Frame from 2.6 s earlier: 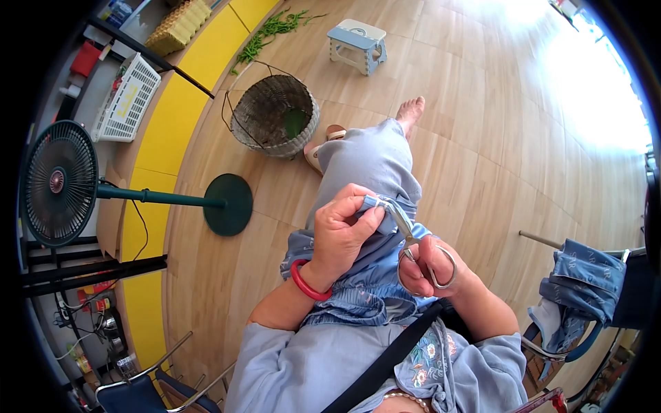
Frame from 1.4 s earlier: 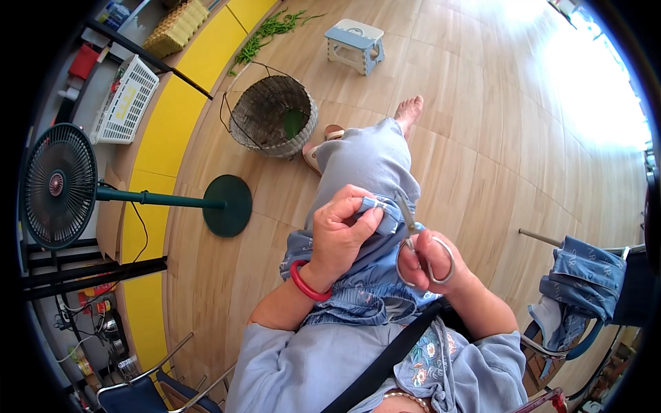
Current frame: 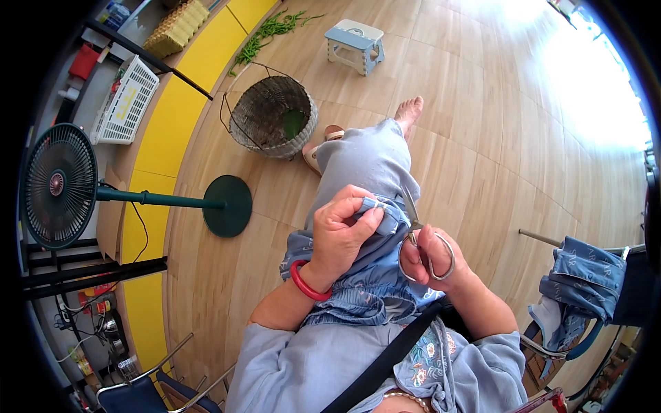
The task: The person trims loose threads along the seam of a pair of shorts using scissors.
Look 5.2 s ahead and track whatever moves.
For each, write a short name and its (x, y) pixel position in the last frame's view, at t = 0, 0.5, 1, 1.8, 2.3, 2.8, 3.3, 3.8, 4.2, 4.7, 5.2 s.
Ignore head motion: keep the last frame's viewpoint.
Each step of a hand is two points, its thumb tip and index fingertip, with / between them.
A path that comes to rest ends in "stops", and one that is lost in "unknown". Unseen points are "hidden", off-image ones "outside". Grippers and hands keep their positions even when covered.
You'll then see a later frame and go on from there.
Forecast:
metal scissors: (416, 228) (408, 246) (408, 246) (408, 246) (405, 246) (408, 238) (414, 245) (416, 239) (418, 234) (420, 228) (426, 206)
right hand: (425, 225)/(416, 266) (422, 239)/(416, 281) unknown

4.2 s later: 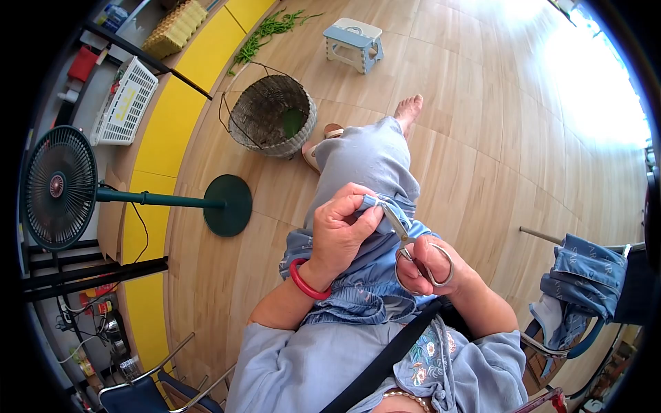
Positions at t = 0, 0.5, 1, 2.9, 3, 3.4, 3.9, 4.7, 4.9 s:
metal scissors: (416, 232) (418, 226) (424, 204) (411, 244) (411, 244) (411, 241) (411, 244) (409, 243) (405, 245)

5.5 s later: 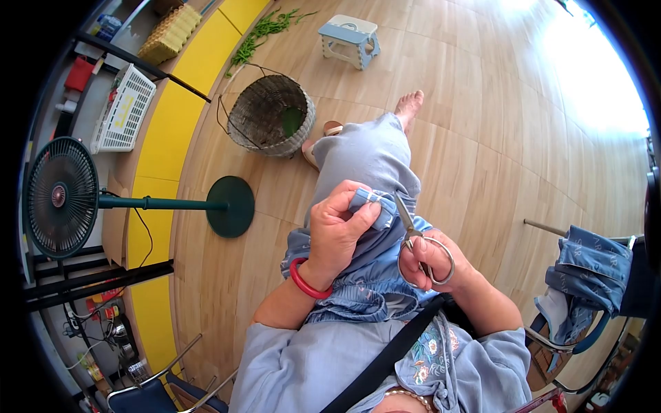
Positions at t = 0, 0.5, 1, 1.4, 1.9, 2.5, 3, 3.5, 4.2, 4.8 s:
metal scissors: (413, 234) (408, 242) (408, 242) (405, 242) (445, 208) (414, 219) (407, 214) (409, 213) (411, 178) (394, 169)
left hand: (375, 205)/(377, 203) (374, 207)/(377, 202) (375, 207)/(380, 203) (374, 206)/(378, 205) (374, 209)/(378, 206) (377, 207)/(380, 205) (380, 209)/(383, 205) (379, 209)/(380, 206) (374, 228)/(380, 221) (347, 239)/(353, 230)
right hand: (418, 237)/(417, 272) (413, 243)/(417, 278) (415, 241)/(418, 278) (408, 246)/(412, 278) (436, 208)/(436, 241) (403, 244)/(434, 221) (393, 241)/(429, 217) (402, 229)/(435, 221) (395, 207)/(391, 187) (377, 208)/(376, 184)

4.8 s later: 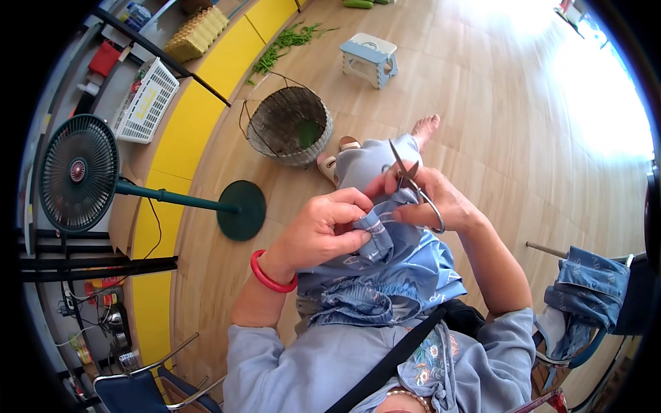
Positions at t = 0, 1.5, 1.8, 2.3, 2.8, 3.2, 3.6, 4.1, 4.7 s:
metal scissors: (409, 180) (396, 233) (387, 203) (395, 195) (403, 171) (404, 184) (404, 177) (405, 169) (416, 170)
blue patterned shorts: (380, 271) (351, 271) (356, 271) (365, 266) (369, 261) (375, 263) (373, 260) (376, 256) (382, 254)
left hand: (365, 239)/(370, 231) (345, 214)/(333, 180) (348, 212)/(341, 178) (356, 210)/(358, 181) (361, 197)/(356, 180) (366, 203)/(362, 201) (360, 201)/(361, 199) (370, 204)/(370, 202) (377, 200)/(378, 202)
right hand: (393, 212)/(393, 192) (371, 238)/(379, 231) (364, 212)/(373, 198) (375, 199)/(383, 188) (379, 191)/(387, 186) (383, 196)/(391, 192) (378, 193)/(388, 187) (379, 190)/(390, 187) (389, 190)/(399, 192)

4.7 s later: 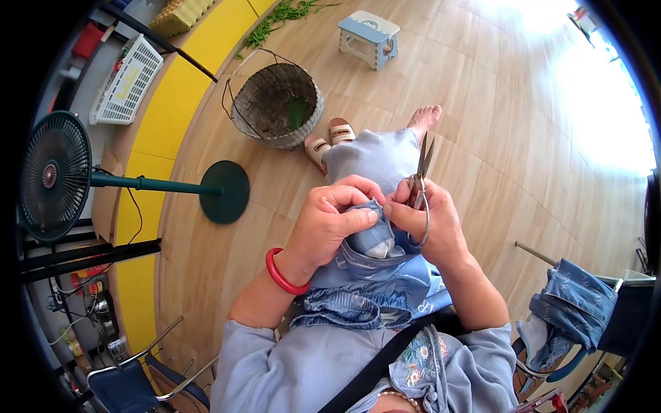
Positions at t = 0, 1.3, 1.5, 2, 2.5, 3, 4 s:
metal scissors: (420, 183) (411, 245) (410, 245) (410, 244) (424, 224) (423, 194) (426, 181)
right hand: (386, 204)/(397, 205) (406, 252)/(421, 284) (402, 252)/(419, 282) (394, 261)/(408, 272) (401, 242)/(412, 255) (391, 215)/(402, 207) (392, 205)/(403, 205)

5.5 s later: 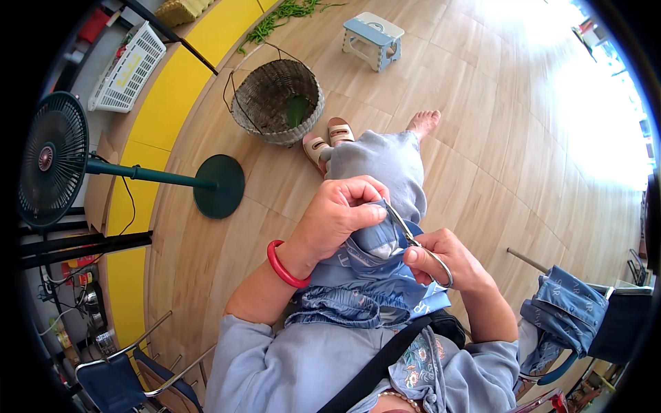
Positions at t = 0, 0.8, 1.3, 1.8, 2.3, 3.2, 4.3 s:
metal scissors: (413, 242) (411, 241) (417, 235) (432, 193) (432, 186) (436, 187) (410, 243)
right hand: (402, 250)/(418, 274) (405, 243)/(415, 273) (403, 249)/(416, 265) (396, 212)/(410, 205) (397, 208)/(407, 206) (410, 197)/(412, 214) (399, 250)/(416, 274)

